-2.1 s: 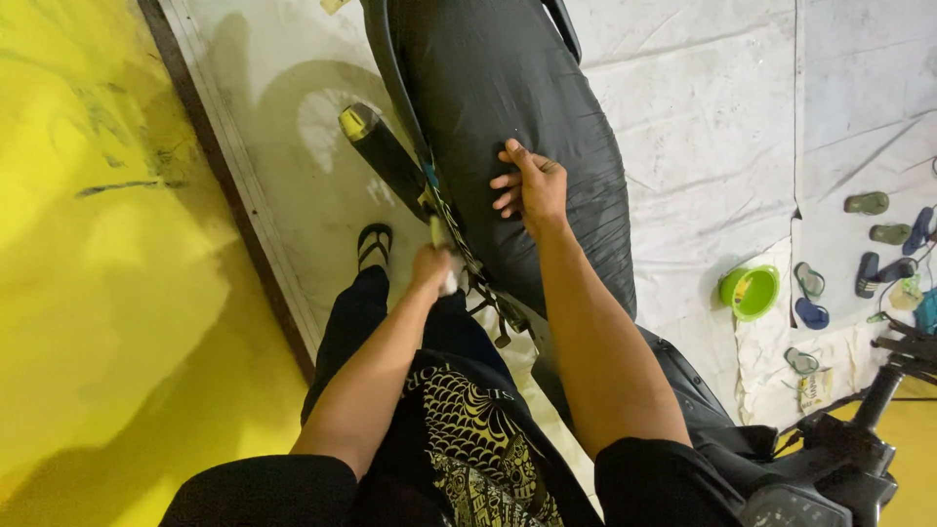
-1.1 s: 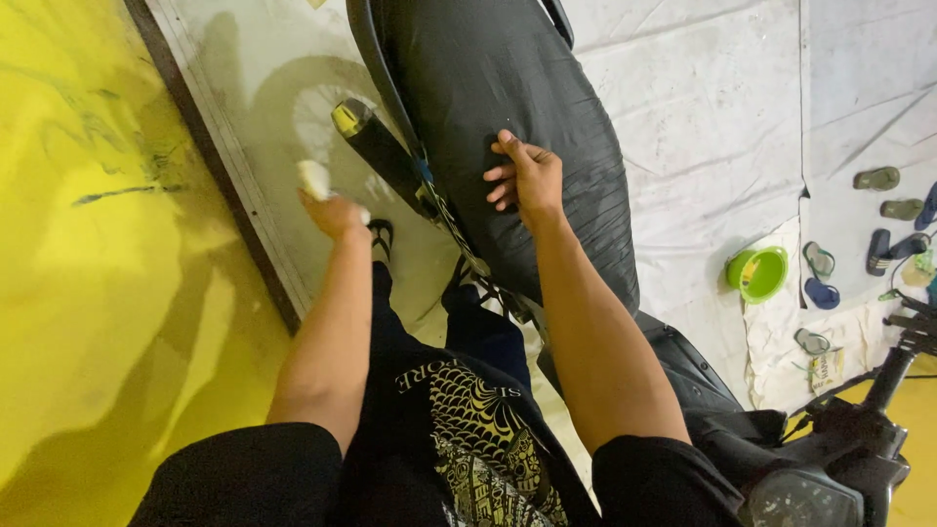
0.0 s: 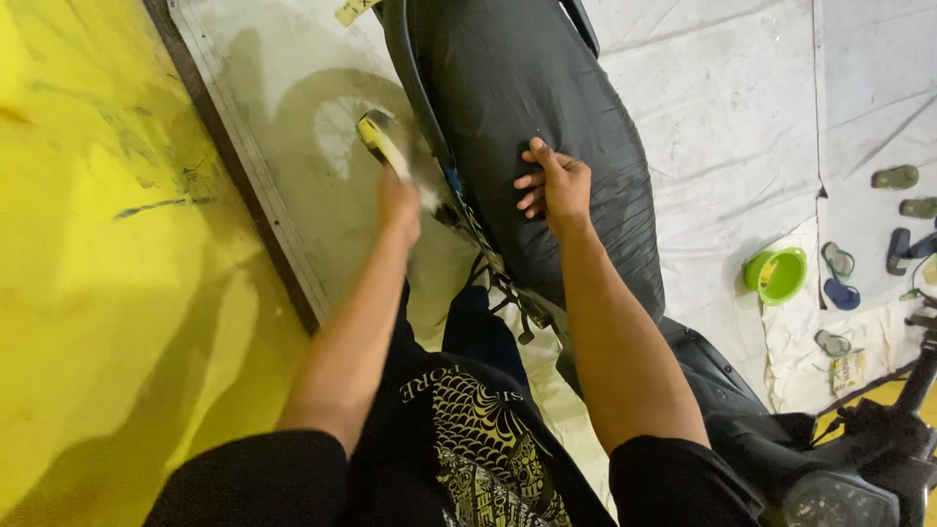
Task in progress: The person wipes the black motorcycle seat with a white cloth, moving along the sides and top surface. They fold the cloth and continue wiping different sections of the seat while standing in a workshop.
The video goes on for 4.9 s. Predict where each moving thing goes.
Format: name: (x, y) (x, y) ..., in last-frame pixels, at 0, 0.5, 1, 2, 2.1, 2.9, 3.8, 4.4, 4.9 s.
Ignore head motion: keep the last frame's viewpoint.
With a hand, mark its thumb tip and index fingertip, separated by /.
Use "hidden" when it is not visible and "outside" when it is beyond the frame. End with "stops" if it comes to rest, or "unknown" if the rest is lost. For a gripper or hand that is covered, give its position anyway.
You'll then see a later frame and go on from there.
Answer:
white cloth: (392, 155) (438, 173) (451, 236) (474, 238) (459, 188) (485, 234) (472, 262) (436, 203) (440, 212)
left hand: (406, 188)/(392, 166) (459, 211)/(442, 174) (438, 214)/(439, 212) (476, 234)/(470, 212) (445, 208)/(431, 167) (461, 226)/(491, 197) (446, 62)/(453, 66) (449, 60)/(455, 67) (557, 160)/(603, 117)
right hand: (539, 142)/(530, 159) (539, 140)/(530, 156) (537, 138)/(528, 155) (541, 169)/(530, 174) (528, 216)/(518, 215) (478, 244)/(478, 246) (498, 261)/(494, 255) (457, 196)/(454, 201) (454, 223)/(468, 235)

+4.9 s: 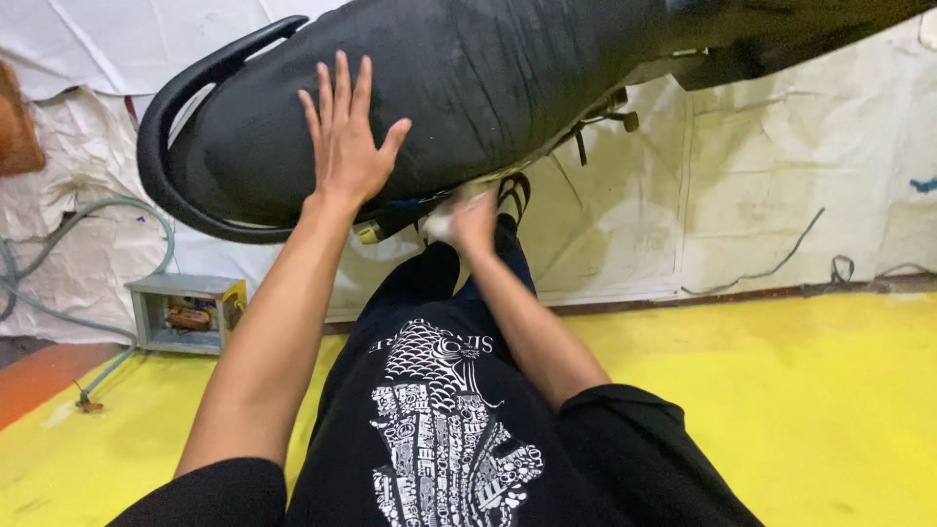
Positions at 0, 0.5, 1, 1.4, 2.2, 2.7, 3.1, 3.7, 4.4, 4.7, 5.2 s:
white cloth: (447, 217) (562, 173) (538, 195) (553, 189) (569, 184) (510, 189) (402, 245) (413, 220) (395, 231) (516, 193) (419, 241)
left hand: (401, 122)/(363, 61) (407, 94)/(376, 64) (413, 105)/(389, 60) (411, 98)/(390, 62) (405, 102)/(384, 63) (400, 109)/(381, 69) (405, 110)/(383, 70) stops
right hand: (460, 207)/(478, 193) (564, 183)/(581, 167) (533, 178)/(535, 190) (562, 181)/(553, 182) (571, 179)/(583, 157) (510, 194)/(524, 176) (406, 253)/(411, 230) (407, 239)/(411, 231) (388, 258)/(392, 246) (507, 197)/(527, 183) (419, 244)/(424, 229)

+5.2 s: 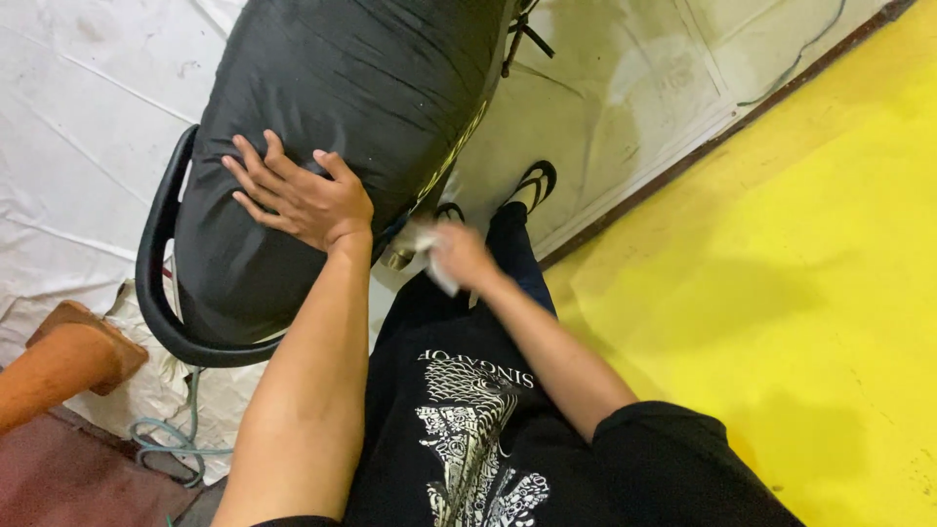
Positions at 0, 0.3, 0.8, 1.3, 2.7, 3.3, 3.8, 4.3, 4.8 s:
white cloth: (427, 250) (460, 171) (487, 155) (478, 181) (486, 151) (489, 154) (430, 277) (428, 201) (482, 147)
right hand: (429, 254)/(425, 236) (455, 181)/(459, 172) (477, 162)/(485, 138) (476, 181)/(477, 171) (481, 154)/(486, 136) (488, 159)/(499, 131) (436, 282)/(429, 260) (421, 226)/(432, 192) (468, 166)/(474, 148)

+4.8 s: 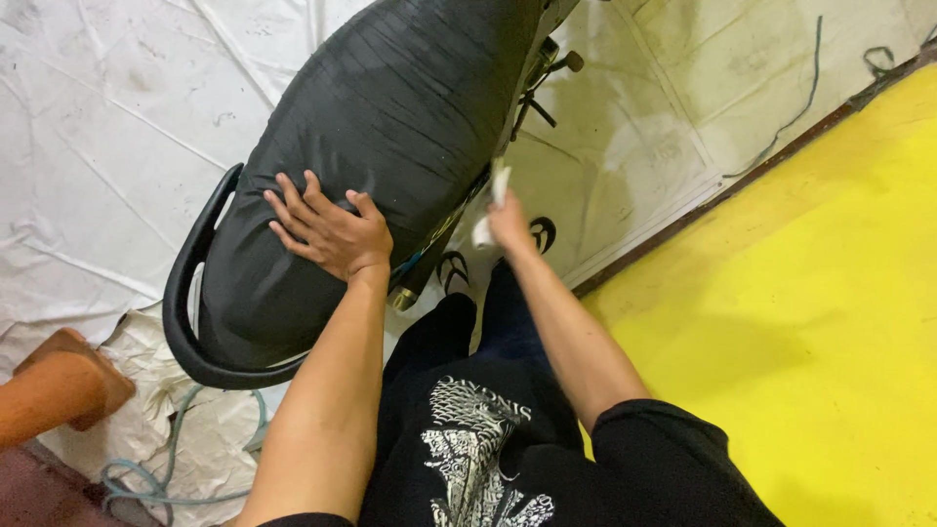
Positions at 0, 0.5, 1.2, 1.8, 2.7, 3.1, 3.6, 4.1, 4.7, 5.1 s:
white cloth: (493, 198) (474, 236) (498, 212) (462, 256) (473, 212) (490, 216) (471, 236) (510, 142) (523, 146) (477, 214)
left hand: (353, 196)/(309, 174) (352, 197)/(309, 175) (354, 196)/(313, 174) (356, 195)/(313, 173) (350, 197)/(321, 156) (376, 154)/(342, 111) (391, 124)/(352, 80) stops
right hand: (481, 213)/(486, 198) (481, 229)/(476, 213) (496, 219)/(510, 194) (469, 250)/(461, 231) (467, 218)/(477, 198) (491, 219)/(487, 202) (471, 245)/(466, 231) (501, 159)/(510, 142) (519, 158)/(530, 140) (467, 238)/(472, 214)

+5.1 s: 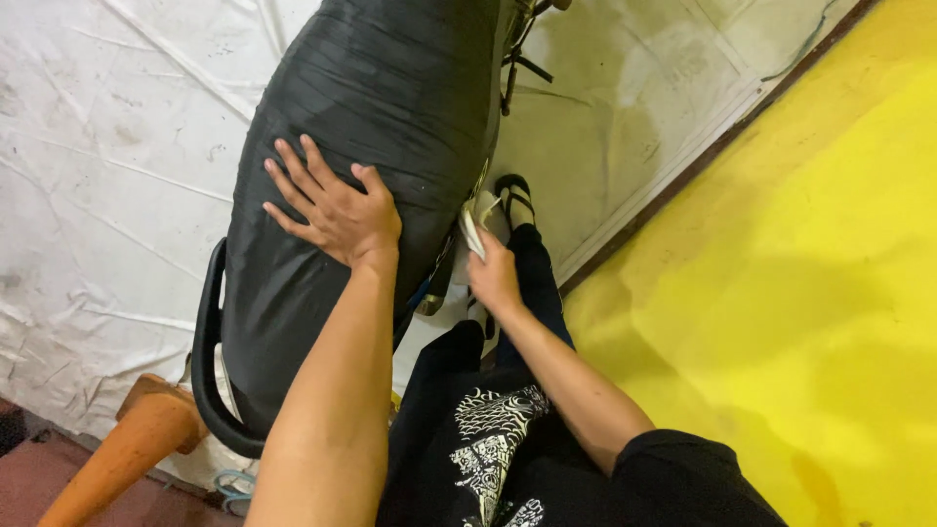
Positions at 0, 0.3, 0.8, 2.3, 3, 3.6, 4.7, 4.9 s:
white cloth: (474, 227) (519, 185) (452, 304) (464, 276) (454, 304) (447, 295) (475, 203) (480, 243)
right hand: (469, 256)/(470, 228) (512, 207)/(512, 192) (458, 290)/(450, 290) (474, 287)/(462, 273) (479, 310)/(453, 291) (464, 303)/(451, 300) (471, 230)/(471, 215) (478, 256)/(475, 237)

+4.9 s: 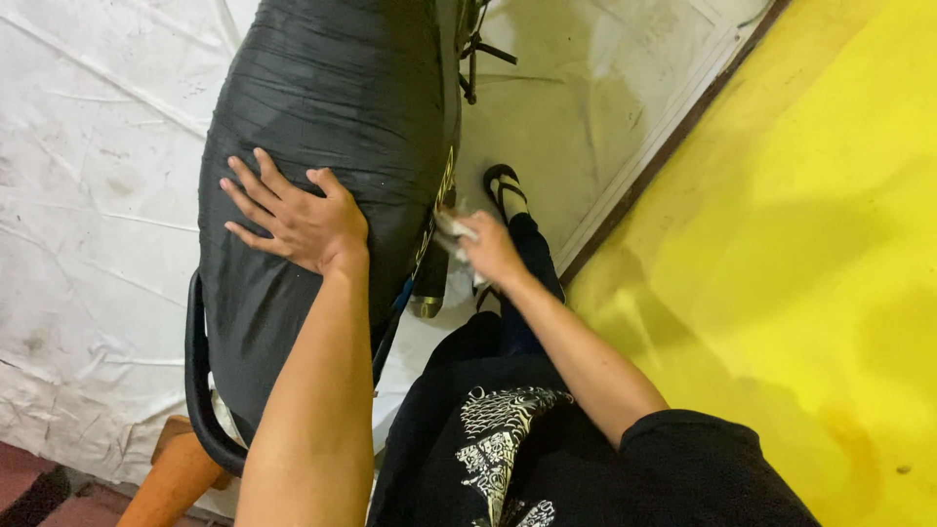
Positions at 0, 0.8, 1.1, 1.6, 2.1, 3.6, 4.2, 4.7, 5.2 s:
white cloth: (458, 236) (467, 178) (437, 264) (440, 232) (479, 148) (462, 149) (497, 135) (473, 197) (477, 82)
right hand: (458, 249)/(452, 230) (465, 186)/(461, 160) (444, 281)/(443, 279) (439, 262)/(440, 248) (474, 167)/(484, 134) (455, 196)/(463, 159) (489, 160)/(490, 148) (479, 206)/(475, 191) (484, 100)/(479, 86)

